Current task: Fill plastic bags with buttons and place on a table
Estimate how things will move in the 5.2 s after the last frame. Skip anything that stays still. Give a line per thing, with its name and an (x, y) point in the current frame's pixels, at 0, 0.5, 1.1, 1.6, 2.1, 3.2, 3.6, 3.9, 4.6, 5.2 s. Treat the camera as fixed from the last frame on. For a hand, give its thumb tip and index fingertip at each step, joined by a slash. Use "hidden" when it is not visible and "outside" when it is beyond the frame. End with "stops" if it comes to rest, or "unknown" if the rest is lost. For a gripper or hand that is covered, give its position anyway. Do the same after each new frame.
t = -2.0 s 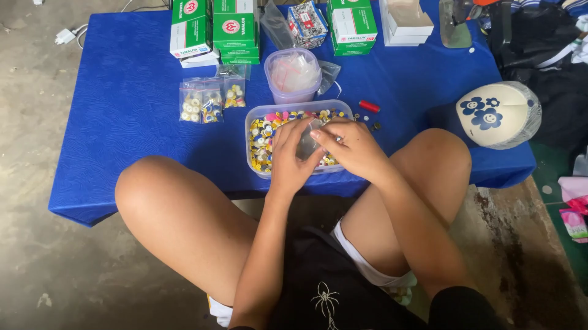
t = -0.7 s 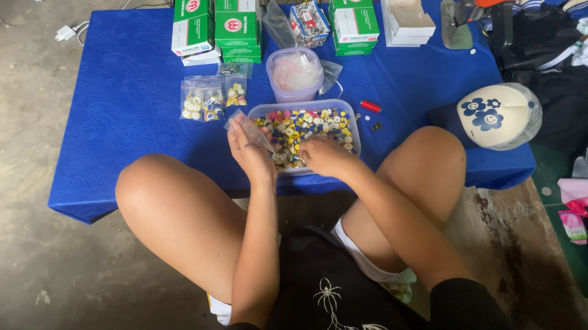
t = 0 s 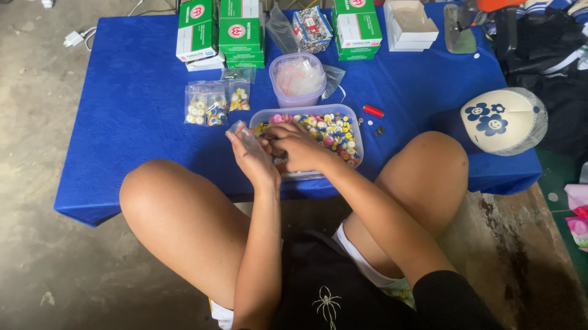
small clear zip bag: (246, 139) (248, 141) (241, 144) (236, 143) (254, 143) (260, 142) (257, 143) (255, 144) (256, 142) (272, 138)
left hand: (227, 134)/(241, 124) (226, 134)/(243, 123) (221, 144)/(233, 131) (218, 143)/(230, 132) (234, 135)/(250, 128) (239, 136)/(254, 125) (236, 137)/(251, 126) (234, 138)/(247, 126) (246, 133)/(255, 126) (284, 129)/(263, 119)
right hand: (274, 171)/(271, 152) (308, 146)/(297, 142) (279, 151)/(270, 141) (281, 147)/(276, 137) (324, 123)/(318, 117) (300, 153)/(305, 131) (311, 144)/(302, 130) (315, 134)/(304, 126) (318, 128)/(303, 126) (317, 134)/(307, 127)

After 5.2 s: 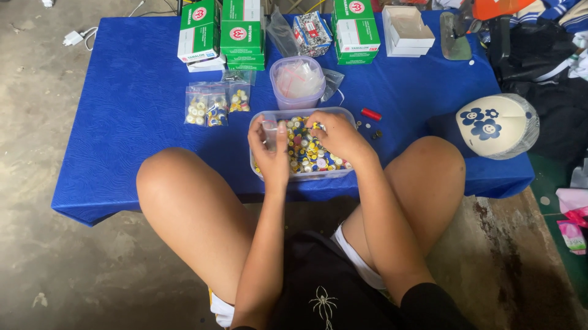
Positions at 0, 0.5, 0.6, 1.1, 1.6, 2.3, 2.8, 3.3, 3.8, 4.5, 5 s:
small clear zip bag: (270, 135) (300, 135) (302, 134) (303, 134) (307, 133) (272, 132) (269, 132) (270, 134) (272, 134) (299, 105) (308, 117)
left hand: (282, 125)/(262, 116) (318, 139)/(299, 119) (319, 140)/(298, 119) (319, 140)/(299, 120) (321, 142)/(303, 122) (259, 123)/(269, 108) (254, 124)/(262, 109) (258, 123)/(263, 111) (257, 122)/(270, 113) (310, 107)/(298, 97) (318, 125)/(305, 115)
right hand: (315, 132)/(305, 125) (319, 119)/(310, 114) (318, 120)/(306, 113) (317, 123)/(304, 117) (312, 120)/(299, 114) (316, 167)/(312, 137) (316, 149)/(308, 130) (320, 135)/(310, 121) (320, 129)/(308, 116) (325, 104)/(319, 94) (319, 109)/(312, 105)

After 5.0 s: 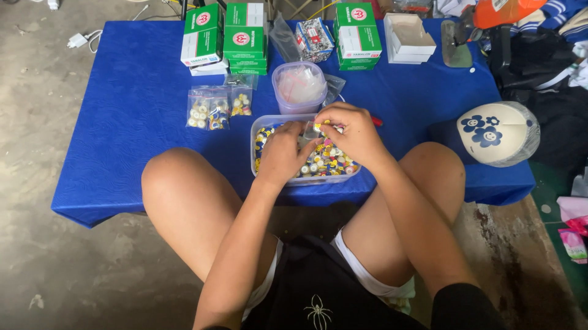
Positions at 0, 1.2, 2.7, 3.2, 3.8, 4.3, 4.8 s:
small clear zip bag: (310, 134) (313, 134) (307, 113) (308, 111) (306, 120) (301, 116) (286, 117)
left hand: (320, 142)/(307, 131) (324, 142)/(308, 135) (315, 129)/(308, 129) (315, 127)/(312, 124) (313, 130)/(311, 131) (316, 126)/(309, 124) (283, 112)/(281, 112)
right hand: (322, 127)/(315, 123) (337, 125)/(320, 117) (314, 136)/(315, 136) (314, 137)/(314, 135) (310, 142)/(312, 139) (313, 144)/(311, 141) (312, 143)/(309, 127)

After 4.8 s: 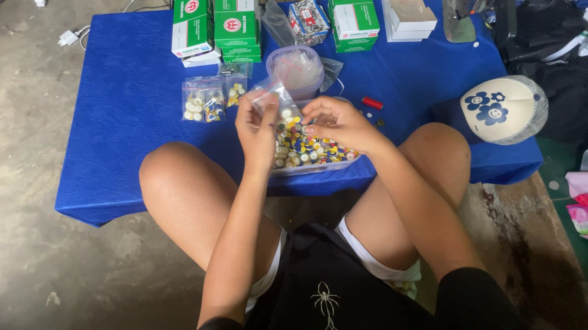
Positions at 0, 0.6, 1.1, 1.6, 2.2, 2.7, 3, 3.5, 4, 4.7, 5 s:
small clear zip bag: (277, 104) (302, 102) (298, 117) (284, 113) (266, 109) (261, 109) (261, 102) (296, 114) (303, 122) (296, 113) (274, 111)
left hand: (274, 99)/(271, 99) (281, 96)/(283, 80) (295, 110)/(300, 93) (273, 98)/(283, 89) (252, 95)/(274, 80) (246, 94)/(268, 79) (259, 95)/(267, 82) (307, 115)/(298, 108) (320, 127)/(306, 108) (296, 103)/(294, 96) (276, 99)/(276, 96)
right hand: (306, 129)/(302, 113) (311, 121)/(305, 121) (308, 132)/(302, 132) (301, 128)/(294, 128) (297, 144)/(293, 124) (311, 125)/(296, 122) (306, 128)/(298, 123) (308, 102)/(302, 110) (313, 113)/(308, 108) (304, 135)/(305, 117) (285, 146)/(287, 128)

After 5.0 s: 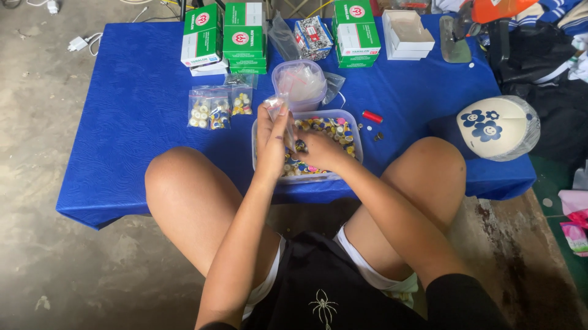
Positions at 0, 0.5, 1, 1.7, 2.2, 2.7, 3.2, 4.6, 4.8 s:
small clear zip bag: (281, 119) (280, 120) (282, 112) (292, 121) (306, 131) (309, 130) (303, 123) (329, 98) (329, 100)
left hand: (283, 108)/(283, 105) (282, 107)/(286, 102) (294, 110)/(279, 97) (308, 118)/(294, 107) (323, 137)/(310, 122) (326, 137)/(312, 123) (321, 125)/(303, 124) (308, 127)/(306, 121) (315, 128)/(309, 113)
right hand: (289, 154)/(291, 137) (304, 143)/(299, 135) (305, 163)/(299, 147) (316, 120)/(312, 109) (316, 125)/(310, 113) (317, 117)/(310, 105) (323, 131)/(311, 111) (333, 121)/(338, 128) (335, 124)/(338, 129)

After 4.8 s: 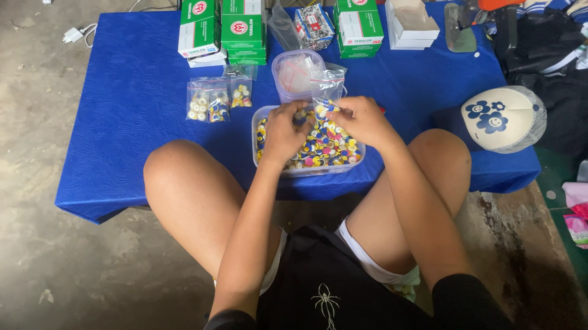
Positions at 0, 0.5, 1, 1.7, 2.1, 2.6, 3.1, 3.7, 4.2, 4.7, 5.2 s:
small clear zip bag: (327, 93) (300, 110) (265, 98) (278, 111) (297, 113) (310, 119) (311, 121) (294, 114) (301, 103) (306, 108) (317, 117)
left hand: (313, 121)/(307, 106) (300, 98)/(307, 103) (255, 90)/(268, 87) (275, 99)/(282, 84) (307, 112)/(293, 97) (324, 130)/(312, 107) (327, 130)/(315, 108) (306, 113)/(289, 111) (294, 97)/(281, 88) (313, 127)/(303, 119) (313, 136)/(313, 124)
right hand: (334, 117)/(337, 122) (305, 139)/(304, 125) (297, 147)/(287, 139) (312, 129)/(305, 130) (320, 113)/(311, 110) (323, 107)/(314, 100) (322, 107)/(309, 99) (320, 130)/(307, 106) (306, 128)/(306, 129) (308, 133)/(304, 119) (313, 141)/(313, 125)

